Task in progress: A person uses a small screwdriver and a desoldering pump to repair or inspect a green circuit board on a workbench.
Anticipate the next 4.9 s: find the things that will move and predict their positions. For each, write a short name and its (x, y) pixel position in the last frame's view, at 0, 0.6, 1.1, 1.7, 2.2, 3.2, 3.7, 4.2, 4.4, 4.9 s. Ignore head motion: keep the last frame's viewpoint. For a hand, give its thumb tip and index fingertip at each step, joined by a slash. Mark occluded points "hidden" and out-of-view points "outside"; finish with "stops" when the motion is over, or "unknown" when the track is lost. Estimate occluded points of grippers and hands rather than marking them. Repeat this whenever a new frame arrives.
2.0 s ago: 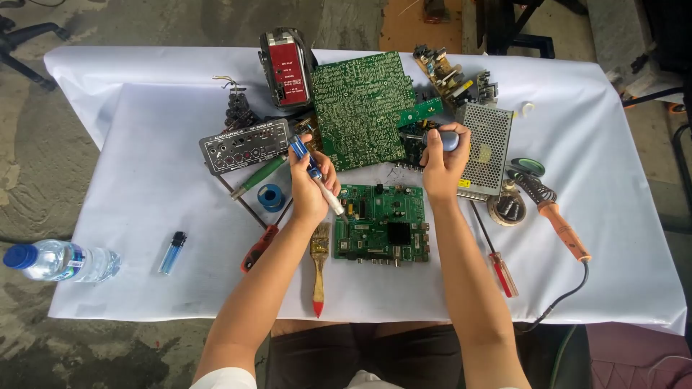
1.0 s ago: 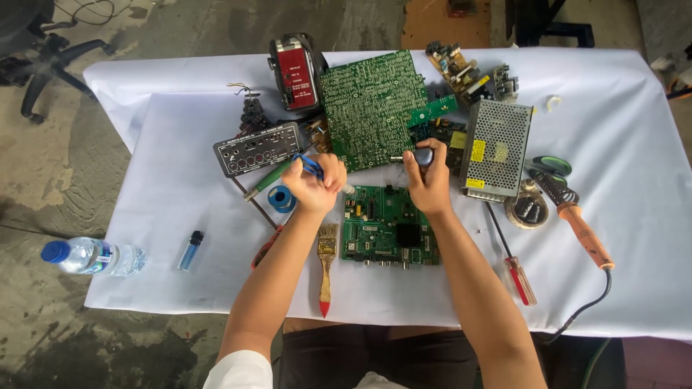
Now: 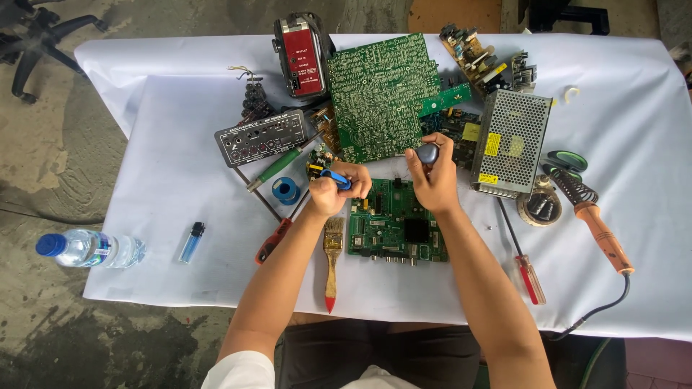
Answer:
small screwdriver with gray-blue handle: (426, 153) (393, 175) (392, 173) (394, 172) (397, 172) stops
left hand: (328, 187)/(365, 195) (332, 176)/(352, 189) (323, 169)/(350, 184) (320, 171)/(361, 182) (329, 169)/(358, 181) (333, 175)/(365, 183) (324, 169)/(368, 182) (319, 168)/(368, 180) (306, 167)/(363, 179) (318, 171)/(370, 182)
right hand: (412, 150)/(424, 142) (379, 179)/(387, 166) (379, 178)/(385, 167) (381, 176)/(387, 167) (385, 175)/(391, 164) (382, 177)/(389, 166) (382, 177)/(389, 167) stops

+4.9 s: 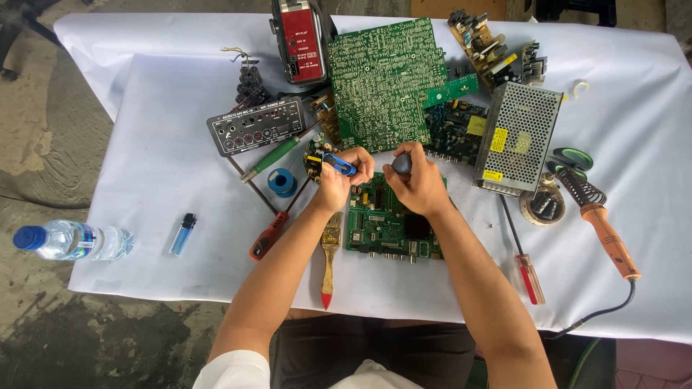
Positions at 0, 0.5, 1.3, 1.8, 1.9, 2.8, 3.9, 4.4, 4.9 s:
blue and silver desoldering pump: (346, 169) (347, 168) (352, 172) (355, 170) (358, 168) (374, 158) (360, 152) (354, 150) (353, 149)
small screwdriver with gray-blue handle: (402, 164) (405, 162) (410, 159) (412, 157) (412, 157) (416, 154) (415, 155) (426, 149) (449, 140)
left hand: (319, 164)/(372, 177) (319, 161)/(370, 178) (343, 176)/(374, 185) (338, 170)/(380, 178) (347, 164)/(385, 173) (355, 147)/(385, 176) (374, 155)/(383, 138) (364, 151)/(373, 138) (362, 150)/(372, 136)
right hand: (388, 168)/(396, 156) (392, 164)/(400, 155) (395, 163)/(402, 151) (396, 160)/(403, 150) (396, 159)/(403, 149) (400, 155)/(409, 147) (403, 155)/(410, 146) (412, 155)/(418, 140) (436, 140)/(449, 127)

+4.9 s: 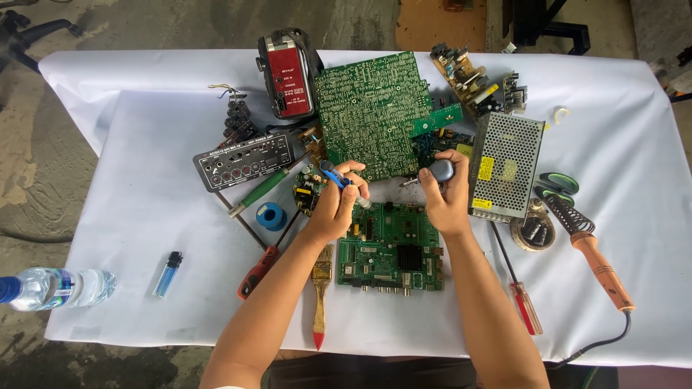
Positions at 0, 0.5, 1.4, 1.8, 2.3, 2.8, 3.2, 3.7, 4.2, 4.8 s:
small screwdriver with gray-blue handle: (438, 171) (404, 187) (400, 187) stops
left hand: (353, 184)/(362, 169) (353, 190)/(356, 169) (349, 186)/(337, 152) (349, 186)/(337, 153) (349, 186)/(339, 152) (351, 186)/(337, 153) (351, 189)/(338, 156) (356, 192)/(344, 160) stops
right hand: (425, 172)/(437, 159) (389, 192)/(396, 175) (387, 192)/(392, 175) stops

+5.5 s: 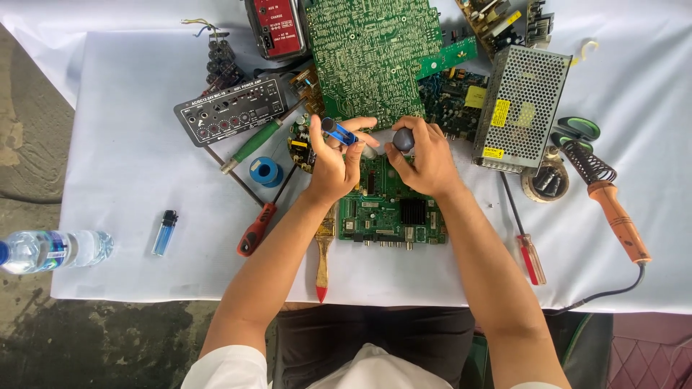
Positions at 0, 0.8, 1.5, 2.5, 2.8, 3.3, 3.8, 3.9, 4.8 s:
left hand: (358, 143)/(318, 109) (357, 141)/(315, 108) (378, 145)/(329, 106) (369, 142)/(336, 117) (373, 142)/(345, 118) (374, 141)/(346, 114) (374, 143)/(344, 116) (372, 142)/(343, 115) (371, 144)/(334, 118)

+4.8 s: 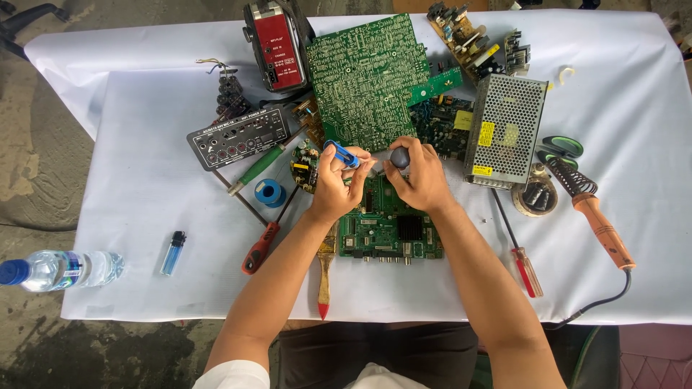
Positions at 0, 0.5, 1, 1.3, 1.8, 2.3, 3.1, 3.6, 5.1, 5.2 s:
left hand: (368, 164)/(333, 140) (369, 170)/(332, 138) (368, 168)/(333, 138) (364, 168)/(324, 143) (369, 171)/(335, 141) (364, 161)/(325, 134) (366, 163)/(331, 139) (363, 161)/(325, 130) (372, 168)/(350, 145) (371, 168)/(349, 145)
right hand: (385, 162)/(391, 147) (388, 161)/(395, 146) (389, 165)/(393, 150) (383, 174)/(386, 159) (384, 178)/(385, 162) (384, 177)/(385, 161) (383, 171)/(387, 155) (391, 161)/(396, 148) stops

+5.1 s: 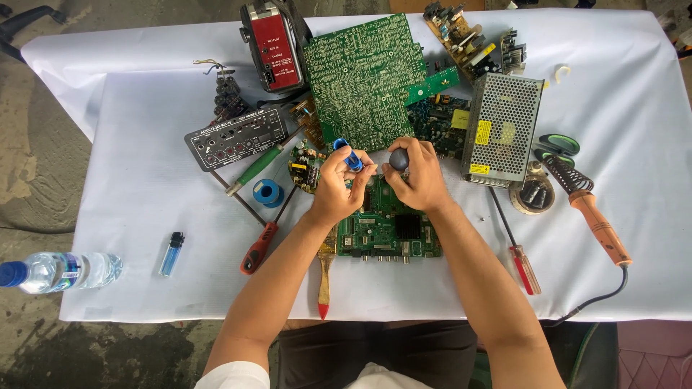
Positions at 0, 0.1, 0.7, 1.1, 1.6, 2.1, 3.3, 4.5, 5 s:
left hand: (369, 168)/(347, 145) (369, 167)/(347, 145) (376, 171)/(361, 144) (369, 166)/(344, 138) (368, 165)/(340, 139) (369, 168)/(342, 143) (371, 169)/(352, 152) (375, 172)/(373, 163) (373, 173)/(351, 149)

